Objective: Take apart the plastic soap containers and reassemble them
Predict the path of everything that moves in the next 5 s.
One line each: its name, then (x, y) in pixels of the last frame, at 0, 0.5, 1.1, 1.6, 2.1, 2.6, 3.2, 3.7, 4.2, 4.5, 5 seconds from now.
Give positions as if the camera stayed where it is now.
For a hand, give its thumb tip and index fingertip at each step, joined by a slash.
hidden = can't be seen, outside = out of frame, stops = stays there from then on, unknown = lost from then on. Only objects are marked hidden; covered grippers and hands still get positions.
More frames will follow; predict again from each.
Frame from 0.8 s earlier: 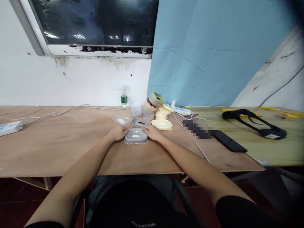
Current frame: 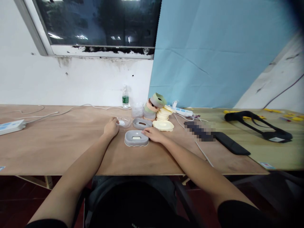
cream soap dish base: (136, 144) (136, 144) (136, 144) (136, 144) (136, 144) (136, 144) (132, 143) (123, 141) (120, 138) hidden hidden
gray slotted soap tray: (136, 137) (136, 137) (136, 137) (136, 137) (136, 137) (137, 139) (133, 138) (124, 137) (122, 134) (112, 130) (100, 123)
clear lid with sticker: (123, 122) (125, 118) (135, 123) (137, 131) (136, 135) (136, 136) (132, 135) (125, 134) (122, 132) (112, 127) (100, 121)
left hand: (117, 125)/(119, 123) (123, 120)/(123, 116) (131, 124)/(128, 113) (130, 123)/(131, 124) (132, 126)/(130, 132) (132, 128)/(130, 133) (129, 127)/(126, 125) (128, 125)/(127, 122) (128, 130)/(127, 126) (116, 123)/(115, 121) (113, 121)/(113, 121)
right hand: (142, 131)/(144, 136) (143, 130)/(143, 122) (146, 126)/(146, 120) (145, 125)/(145, 118) (143, 129)/(141, 129) (143, 132)/(140, 131) (141, 132)/(142, 136) (141, 136)/(141, 135) stops

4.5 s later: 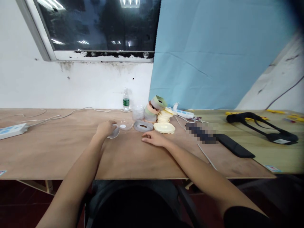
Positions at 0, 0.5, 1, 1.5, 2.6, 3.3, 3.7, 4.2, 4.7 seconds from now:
gray slotted soap tray: (113, 133) (101, 126) (95, 125) (89, 125) stops
clear lid with sticker: (113, 130) (101, 124) (95, 123) (89, 122) stops
cream soap dish base: (164, 128) (164, 128) (164, 128) (166, 127) (163, 117) (134, 129) (137, 137) (136, 140) (136, 144)
left hand: (117, 126)/(116, 124) (114, 124)/(114, 124) (105, 124)/(105, 119) (99, 124)/(100, 120) (114, 122)/(112, 120) (132, 138)/(131, 120) (134, 148)/(135, 131) (133, 137)/(131, 125) (132, 132)/(131, 123)
right hand: (143, 140)/(142, 137) (143, 139)/(142, 136) (144, 135)/(143, 134) (154, 127)/(154, 125) (157, 124)/(158, 125) (145, 131)/(144, 131) (149, 131)/(148, 128) (151, 126)/(151, 125) (148, 131)/(148, 121)

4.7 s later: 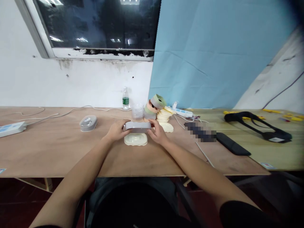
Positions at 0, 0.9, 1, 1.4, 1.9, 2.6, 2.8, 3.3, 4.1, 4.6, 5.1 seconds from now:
gray slotted soap tray: (138, 125) (136, 135) stops
clear lid with sticker: (123, 124) (123, 124) (123, 124) (123, 124) (123, 124) (125, 122) (130, 119) (136, 122) (136, 132) stops
left hand: (131, 130)/(131, 122) (128, 131)/(127, 134) (128, 132)/(127, 135) (129, 133)/(126, 137) (130, 132)/(127, 136) (121, 125)/(118, 121) (125, 123)/(123, 118) (129, 123)/(127, 116) (129, 125)/(131, 129) (131, 128)/(131, 132) (132, 131)/(132, 128)
right hand: (147, 130)/(148, 120) (144, 129)/(143, 131) (143, 129)/(143, 132) (143, 130)/(143, 134) (142, 131)/(143, 136) (143, 132)/(142, 129) (144, 130)/(145, 122) (144, 129)/(145, 124) (143, 138)/(143, 127) (145, 142)/(144, 130) (145, 144)/(142, 128)

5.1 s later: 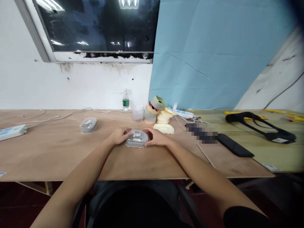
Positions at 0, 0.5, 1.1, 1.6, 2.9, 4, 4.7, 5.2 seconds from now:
gray slotted soap tray: (137, 139) (134, 135) (113, 124) (103, 124) (92, 125) stops
clear lid with sticker: (137, 136) (134, 132) (113, 121) (103, 121) (92, 122) stops
cream soap dish base: (164, 129) (164, 129) (164, 129) (164, 129) (140, 132) (138, 133) (138, 136) (138, 136)
green slotted soap tray: (160, 101) (160, 101) (160, 101) (160, 101) (160, 101) (163, 92) (138, 121) (138, 126)
left hand: (133, 133)/(132, 130) (132, 130)/(134, 131) (116, 126)/(115, 120) (107, 124)/(105, 120) (138, 137)/(138, 129) (135, 139)/(135, 130) (130, 126)/(129, 119) (128, 125)/(127, 133)
right hand: (146, 146)/(142, 130) (146, 132)/(145, 125) (169, 117)/(170, 114) (168, 120)/(168, 120) (160, 106)/(161, 103) (162, 104)/(165, 102) (149, 123)/(146, 125) (148, 124)/(147, 120)

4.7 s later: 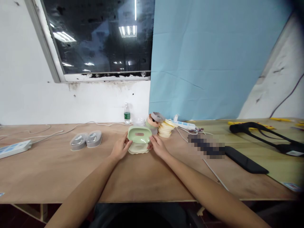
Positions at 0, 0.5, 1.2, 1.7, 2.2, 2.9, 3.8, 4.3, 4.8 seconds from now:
green slotted soap tray: (139, 135) (140, 140) (139, 144) (138, 144) (137, 142) (137, 143) (135, 146) stops
left hand: (131, 140)/(130, 132) (130, 139)/(128, 147) (130, 140)/(127, 148) (131, 143)/(129, 142) (135, 150)/(130, 138) (134, 148)/(130, 140) stops
right hand: (150, 136)/(148, 138) (150, 138)/(148, 133) (148, 139)/(146, 138) (147, 142)/(145, 138) (146, 142)/(145, 138) (146, 142)/(145, 140) (145, 143)/(145, 145) (137, 123)/(136, 120) (141, 122)/(137, 121)

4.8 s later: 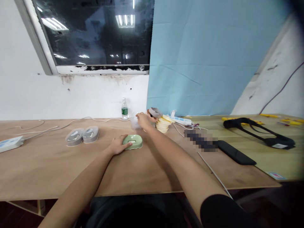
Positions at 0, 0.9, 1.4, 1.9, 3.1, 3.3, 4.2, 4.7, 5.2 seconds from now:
gray slotted soap tray: (75, 137) (75, 137) (75, 137) (75, 137) (96, 135) (97, 136) stops
clear lid with sticker: (74, 135) (74, 135) (74, 135) (74, 135) (96, 131) (97, 132) (98, 133) (98, 133) hidden
gray slotted soap tray: (90, 135) (90, 135) (90, 135) (90, 135) (111, 134) stops
clear lid with sticker: (90, 132) (90, 132) (90, 132) (90, 132) (111, 131) stops
green slotted soap tray: (133, 141) (133, 141) (132, 142) (132, 143) (134, 144) (134, 143) (129, 129) (97, 126) (97, 129)
clear lid with sticker: (136, 119) (133, 135) (132, 138) (132, 140) (134, 141) (134, 140) (130, 128) (96, 124) (96, 127)
left hand: (131, 142)/(128, 135) (127, 134)/(124, 128) (127, 137)/(123, 135) (123, 133)/(120, 133) (111, 132)/(105, 129) (116, 131)/(111, 125) (134, 142)/(128, 125) (103, 130)/(95, 121) (99, 133)/(90, 124)
right hand: (138, 117)/(135, 116) (141, 131)/(139, 131) (138, 135)/(136, 135) (141, 136)/(142, 141) (135, 150)/(134, 134) (136, 155)/(134, 134) (134, 144)/(136, 126) (136, 144)/(136, 128) (137, 146)/(136, 131)

